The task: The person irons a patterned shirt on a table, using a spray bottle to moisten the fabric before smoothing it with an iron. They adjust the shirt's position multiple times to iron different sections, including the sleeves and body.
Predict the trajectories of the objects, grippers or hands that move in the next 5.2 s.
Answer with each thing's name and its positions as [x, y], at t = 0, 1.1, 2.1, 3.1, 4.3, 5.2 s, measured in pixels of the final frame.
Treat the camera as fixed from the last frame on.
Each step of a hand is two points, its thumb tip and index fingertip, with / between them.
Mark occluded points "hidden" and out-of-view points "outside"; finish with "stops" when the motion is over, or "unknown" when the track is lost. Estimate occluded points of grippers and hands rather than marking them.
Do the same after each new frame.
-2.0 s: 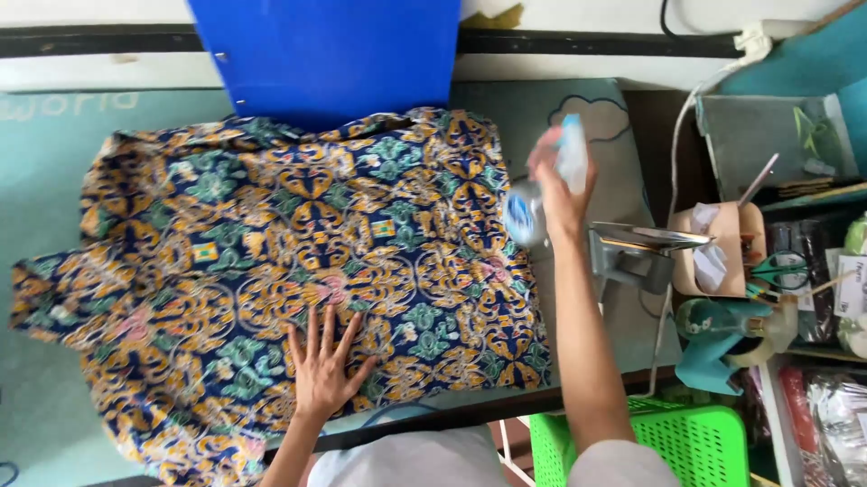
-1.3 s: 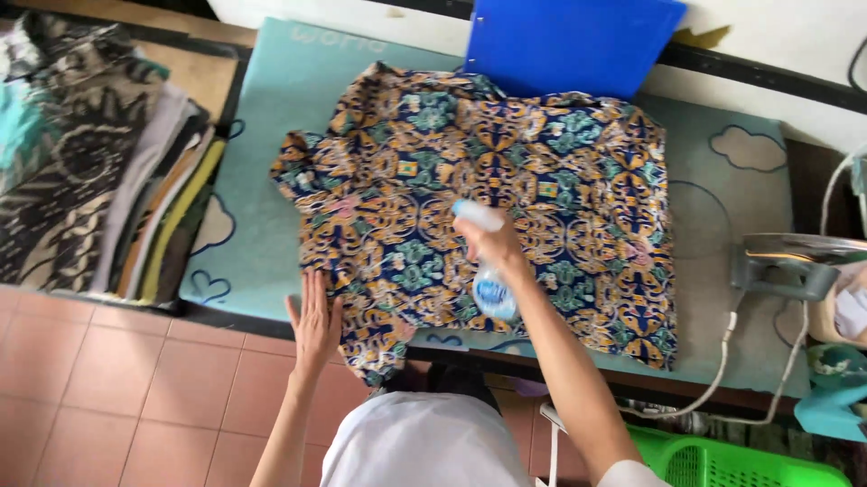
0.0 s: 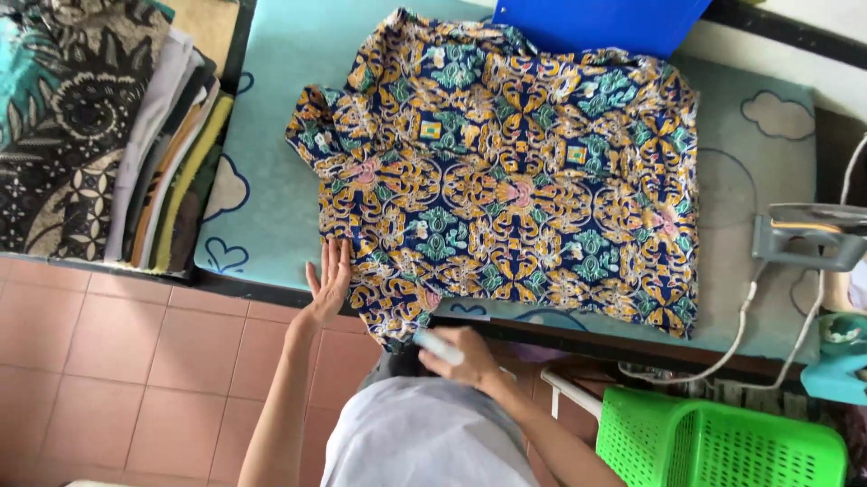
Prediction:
clear spray bottle with blue label: [454, 354] [757, 127] [761, 115] stops
gray corded clothes iron: [810, 234] [810, 234] [838, 214] [642, 248] [620, 268] [601, 232]
left hand: [344, 260]/[346, 237] [605, 269]/[604, 224] [562, 248]/[561, 232] [523, 231]/[493, 198] [550, 252]/[536, 223] [546, 257]/[528, 227]
right hand: [419, 356]/[424, 342] [785, 98]/[807, 92] [834, 223]/[843, 230] [639, 224]/[646, 247] [598, 267]/[611, 263] [580, 232]/[593, 226]

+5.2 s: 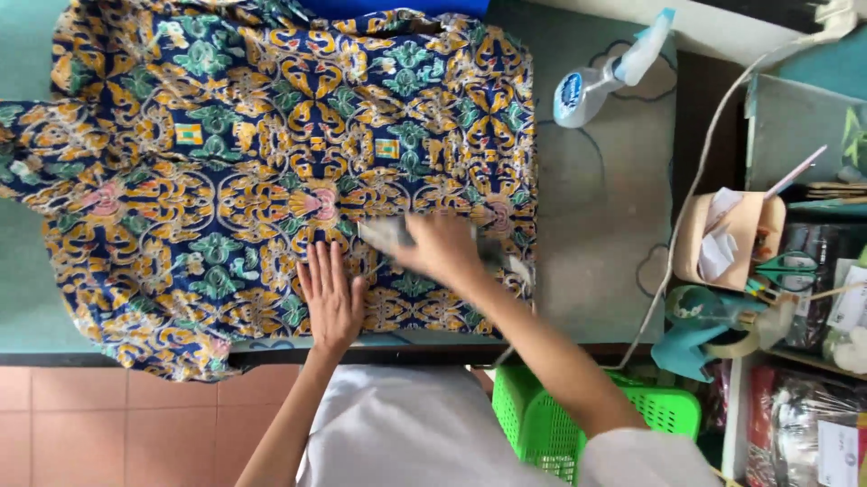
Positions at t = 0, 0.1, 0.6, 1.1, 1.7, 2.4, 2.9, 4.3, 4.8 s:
navy and orange patterned shirt: [298, 183] [298, 183] [298, 183] [298, 183] [282, 189] [245, 193] [223, 205] [260, 186] [217, 197]
gray corded clothes iron: [423, 241] [448, 293] [472, 232] [336, 242] [266, 243] [155, 283] [135, 255] [162, 287] [104, 299]
left hand: [361, 277]/[337, 243] [364, 277]/[340, 243] [370, 282]/[349, 246] [158, 281]/[104, 272] [92, 301]/[92, 309] [70, 315]/[91, 322] [47, 316]/[76, 322] [77, 275]/[90, 284] [29, 256]/[48, 257]
right hand: [388, 248]/[409, 237] [419, 308]/[427, 287] [448, 225]/[474, 225] [303, 258]/[331, 242] [223, 249]/[263, 234] [106, 289]/[156, 280] [98, 257]/[136, 249] [111, 309]/[151, 289] [64, 317]/[97, 301]

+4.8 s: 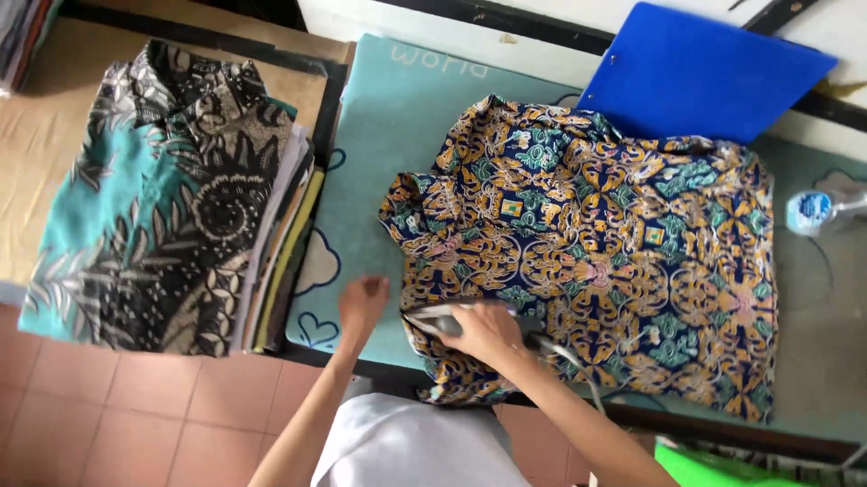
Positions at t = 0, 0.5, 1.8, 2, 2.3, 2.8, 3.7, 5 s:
navy and orange patterned shirt: [585, 257] [587, 253] [583, 251] [580, 260] [563, 253] stops
gray corded clothes iron: [463, 323] [441, 254] [443, 244] [496, 274] [617, 297] [778, 336] [741, 348] [859, 348]
left hand: [385, 281]/[385, 284] [394, 221]/[386, 222] [380, 184]/[385, 184] [397, 204]/[402, 180] [523, 292]/[519, 259] [523, 291]/[512, 258] [504, 298]/[490, 273] [548, 316]/[521, 286]
right hand: [438, 333]/[452, 324] [431, 227]/[445, 240] [432, 242]/[446, 253] [480, 266]/[501, 289] [611, 279]/[626, 299] [753, 313]/[764, 330] [696, 325]/[709, 339] [832, 311]/[843, 329]

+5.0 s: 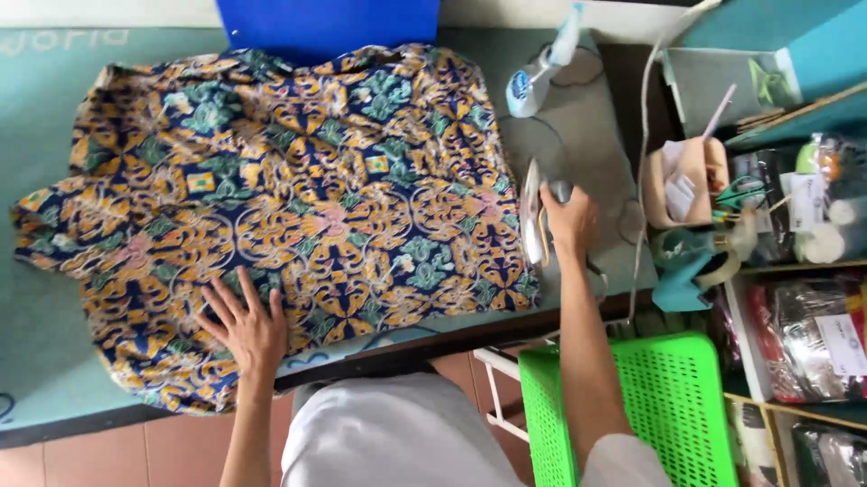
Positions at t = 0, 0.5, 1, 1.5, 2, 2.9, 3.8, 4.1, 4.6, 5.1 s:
navy and orange patterned shirt: [301, 216] [301, 216] [318, 220] [350, 300] [322, 268] stops
gray corded clothes iron: [545, 214] [566, 182] [565, 188] [565, 188] [565, 188] [434, 198] [489, 182] [370, 179] [457, 229] [498, 244]
left hand: [277, 290]/[242, 269] [182, 316]/[147, 310] [148, 346]/[147, 367] [179, 439]/[163, 464] [190, 352]/[164, 339] [358, 224]/[349, 179] [331, 197]/[324, 162] [280, 166]/[264, 152] [266, 156]/[267, 148] [369, 279]/[349, 247]
right hand: [541, 185]/[561, 198] [561, 197]/[598, 205] [515, 263]/[532, 261] [536, 351]/[545, 352] [553, 271]/[586, 264] [416, 179]/[439, 193] [477, 165]/[504, 171] [346, 180]/[362, 170] [439, 252]/[449, 235] [480, 266]/[482, 249]

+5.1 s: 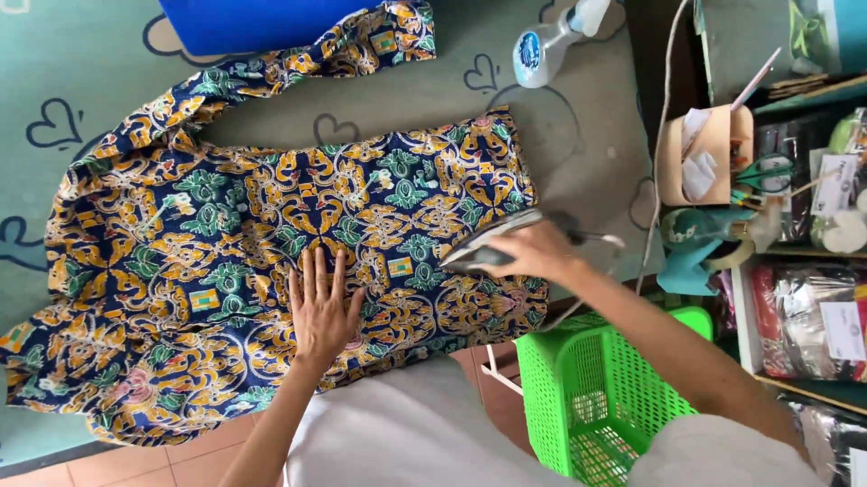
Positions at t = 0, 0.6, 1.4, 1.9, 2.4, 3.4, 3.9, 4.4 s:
navy and orange patterned shirt: [291, 264] [291, 264] [291, 264] [291, 264] [291, 264] [293, 278] [293, 276] [281, 280]
gray corded clothes iron: [504, 243] [409, 170] [341, 281] [317, 275] [329, 275] [259, 306] stops
left hand: [365, 288]/[340, 251] [367, 299]/[335, 265] [204, 332]/[207, 320] [226, 319]/[232, 312] [214, 340]/[225, 334] [129, 331]/[126, 346] [100, 304]/[20, 337] [56, 326]/outside
right hand: [485, 268]/[486, 248] [383, 163]/[411, 156] [312, 291]/[334, 277] [285, 284]/[311, 274] [311, 300]/[325, 282] [231, 335]/[242, 309] [228, 331]/[244, 308] [233, 331]/[248, 305]

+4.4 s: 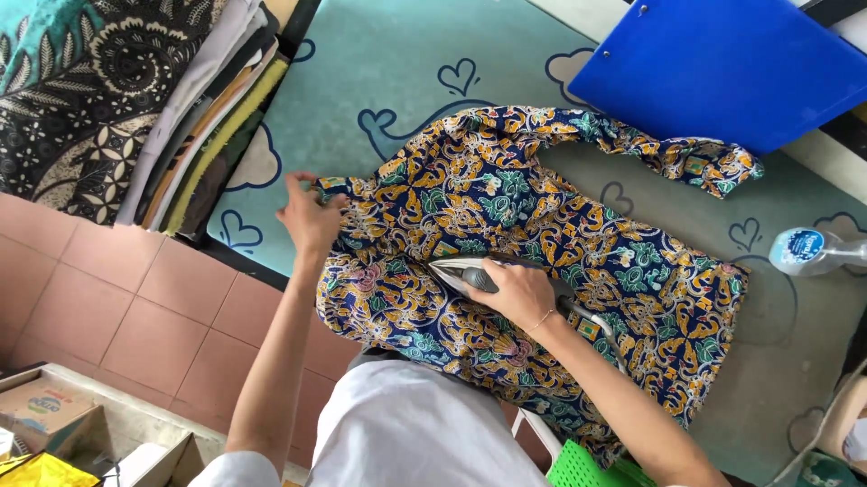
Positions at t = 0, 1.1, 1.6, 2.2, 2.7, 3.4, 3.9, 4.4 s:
navy and orange patterned shirt: [515, 277] [515, 273] [512, 276] [513, 260] [516, 256] [518, 263] [518, 263] [511, 255]
gray corded clothes iron: [488, 280] [472, 263] [472, 271] [518, 269] [523, 258] [557, 242] [443, 231] [443, 222]
left hand: [346, 196]/[316, 182] [383, 268]/[399, 269] [385, 256]/[381, 257] [396, 199]/[381, 180] [384, 159]/[368, 158] [481, 243]/[459, 189] [358, 189]/[350, 171] [390, 157]/[383, 138]
right hand: [464, 289]/[483, 278] [446, 264]/[469, 261] [446, 283]/[465, 268] [497, 277]/[513, 275] [500, 270]/[512, 259] [540, 233]/[562, 224] [417, 231]/[437, 221] [414, 209]/[441, 217]

